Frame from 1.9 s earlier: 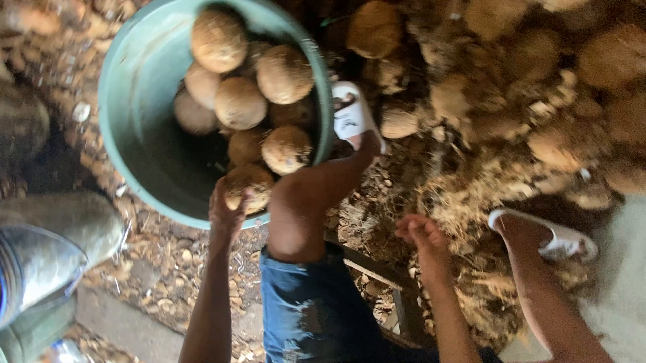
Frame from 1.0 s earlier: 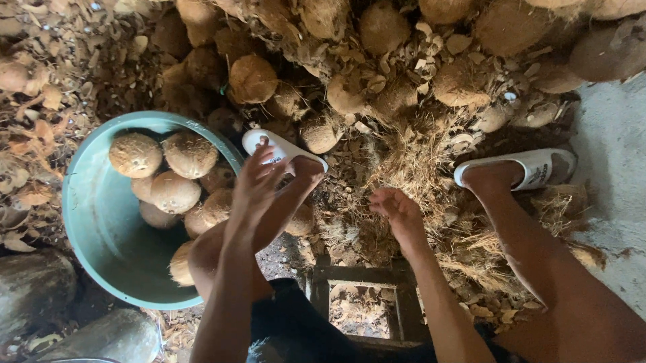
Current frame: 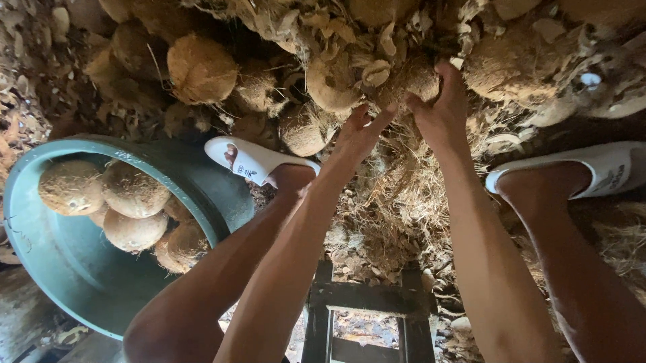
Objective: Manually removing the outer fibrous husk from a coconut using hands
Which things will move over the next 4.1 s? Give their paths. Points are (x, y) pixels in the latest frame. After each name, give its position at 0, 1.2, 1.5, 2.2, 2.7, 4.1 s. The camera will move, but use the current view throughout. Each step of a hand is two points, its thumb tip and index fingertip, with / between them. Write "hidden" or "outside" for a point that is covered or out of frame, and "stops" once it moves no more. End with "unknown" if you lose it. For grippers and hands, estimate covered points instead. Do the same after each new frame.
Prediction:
hairy brown coconut: (409, 86) (390, 107) (381, 114) (385, 241) outside outside
left hand: (392, 107)/(366, 102) (378, 106)/(351, 122) (385, 130)/(338, 140) (302, 325)/(268, 277) outside/(341, 349) outside
right hand: (409, 92)/(438, 62) (363, 131)/(423, 100) (363, 132)/(416, 106) (427, 209)/(385, 200) outside outside

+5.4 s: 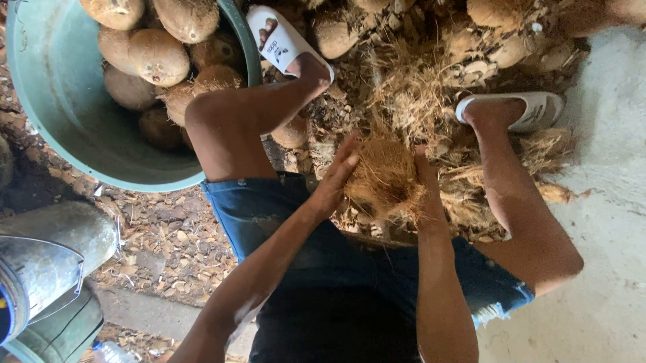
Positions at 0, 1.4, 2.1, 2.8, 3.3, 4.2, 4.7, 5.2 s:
hairy brown coconut: (384, 179) (362, 185) (362, 181) (364, 179) (367, 179) (378, 186) stops
tuft of husk fibre: hidden hidden (398, 183) (398, 182) (397, 174) (452, 166) (419, 168) (426, 176)
left hand: (355, 157)/(356, 131) (341, 150)/(366, 148) (331, 151)/(361, 146) (330, 150)/(364, 147) (336, 151)/(365, 149) (347, 156)/(372, 158) stops
right hand: (420, 153)/(401, 157) (375, 198)/(367, 186) (416, 166)/(406, 167) (417, 196)/(421, 157) (379, 181)/(387, 178) (445, 166)/(463, 160) (426, 176)/(420, 159) (404, 179)/(423, 165)

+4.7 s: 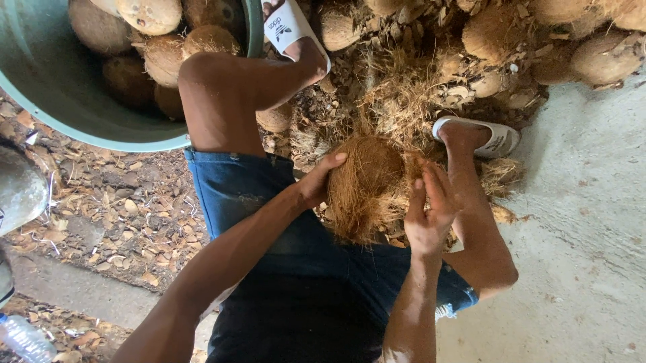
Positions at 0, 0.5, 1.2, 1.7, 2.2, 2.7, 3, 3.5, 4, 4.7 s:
hairy brown coconut: (365, 185) (365, 185) (364, 189) (363, 193) (361, 195) (367, 197) (361, 190) (364, 190) (360, 184) (352, 188)
tuft of husk fibre: (419, 169) (419, 179) (423, 184) (428, 179) (428, 185) (435, 188) (432, 191) (438, 181) (441, 164) (490, 179)
left hand: (347, 149)/(365, 150) (350, 150)/(366, 151) (359, 151)/(375, 161) (338, 154)/(361, 159) (336, 162)/(357, 166) (342, 164)/(362, 164) (368, 138)/(363, 135) (370, 177)/(366, 145) (383, 154)/(378, 148) (342, 150)/(364, 153)
right hand: (424, 178)/(421, 162) (399, 179)/(417, 168) (425, 169)/(421, 185) (444, 175)/(439, 175) (454, 180)/(449, 164) (413, 179)/(444, 190) (410, 181)/(430, 189) (428, 171)/(418, 171) (422, 151)/(412, 153) (475, 172)/(478, 169)

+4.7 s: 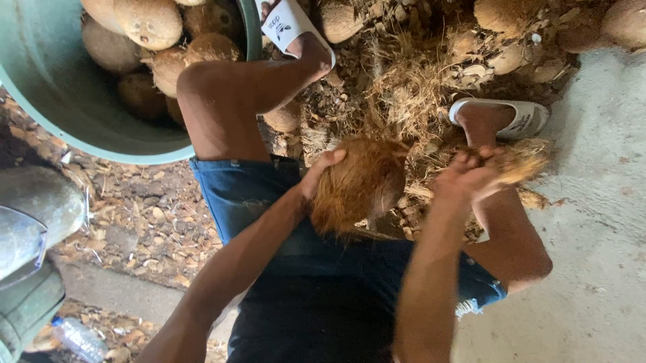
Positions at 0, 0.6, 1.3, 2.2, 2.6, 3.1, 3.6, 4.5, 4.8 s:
hairy brown coconut: (359, 185) (358, 163) (362, 146) (362, 135) (364, 135) (374, 134) (407, 171) (365, 179) (362, 182)
tuft of husk fibre: (510, 164) (529, 123) (477, 72) hidden hidden hidden hidden hidden hidden
left hand: (344, 148)/(370, 148) (335, 135)/(361, 133) (342, 120)/(360, 119) (342, 109)/(353, 115) (342, 112)/(356, 118) (360, 101)/(372, 101) (381, 148)/(378, 121) (364, 149)/(375, 154) (344, 152)/(361, 155)
right hand: (493, 158)/(495, 154) (512, 113)/(504, 107) (464, 71)/(467, 69) (362, 94)/(394, 73) (388, 71)/(414, 52) (441, 136)/(396, 108) (409, 178)/(409, 167) (395, 214)/(408, 177) (371, 201)/(368, 186)

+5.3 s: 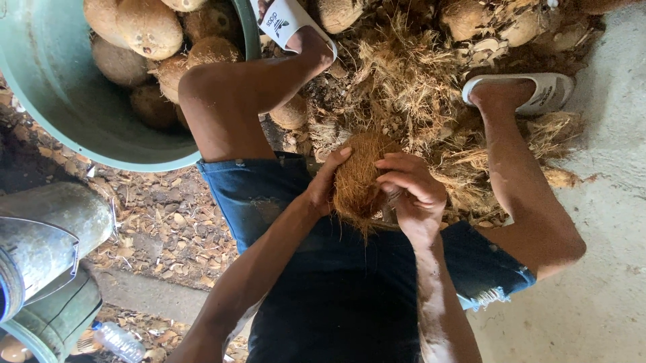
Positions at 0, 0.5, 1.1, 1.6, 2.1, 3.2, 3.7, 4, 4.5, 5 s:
tuft of husk fibre: hidden hidden hidden hidden (418, 165) (438, 164) (488, 137) (480, 122) (437, 143) (426, 171)
left hand: (352, 146)/(364, 146) (349, 145)/(360, 144) (347, 140)/(359, 135) (347, 139)/(366, 141) (347, 142)/(367, 143) (341, 137)/(369, 148) (341, 140)/(374, 153) (340, 150)/(369, 155) (341, 143)/(372, 156) (342, 152)/(373, 166)
right hand: (381, 181)/(378, 179) (413, 159)/(403, 165) (410, 193)/(405, 156) (384, 184)/(386, 174) (426, 162)/(421, 162) (427, 168)/(422, 160) (473, 140)/(474, 136) (469, 123)/(462, 120) (431, 151)/(425, 158) (414, 170)/(410, 176)

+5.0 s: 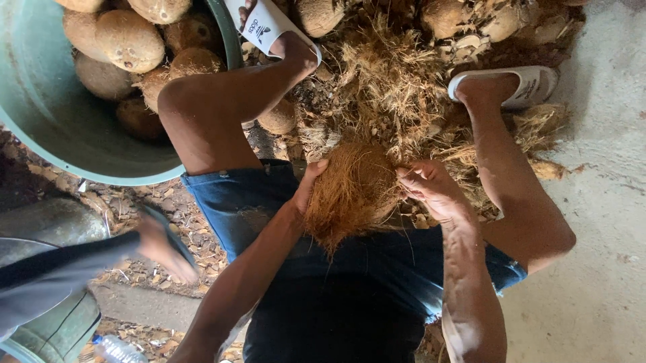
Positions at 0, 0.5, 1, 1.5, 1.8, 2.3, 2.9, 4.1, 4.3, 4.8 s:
hairy brown coconut: (351, 191) (344, 191) (333, 190) (336, 195) (332, 189) (331, 187) (344, 185) (356, 170) (359, 170) (366, 188)
tuft of husk fibre: (412, 173) (413, 174) (423, 170) (448, 146) (496, 127) (499, 67) (423, 56) hidden hidden hidden
left hand: (327, 159)/(358, 170) (301, 173)/(329, 181) (289, 182)/(317, 188) (278, 186)/(308, 190) (281, 183)/(310, 188) (283, 173)/(312, 177) (275, 164)/(303, 168) (328, 130)/(355, 133) (342, 135)/(355, 136) (345, 163)/(343, 134)
right hand: (399, 173)/(396, 178) (416, 174)/(416, 185) (442, 166)/(436, 189) (475, 143)/(466, 163) (516, 127)/(501, 145) (506, 57)/(487, 73) (415, 59)/(408, 65) (415, 69)/(409, 77) (413, 125)/(391, 127) (402, 175)/(401, 158)

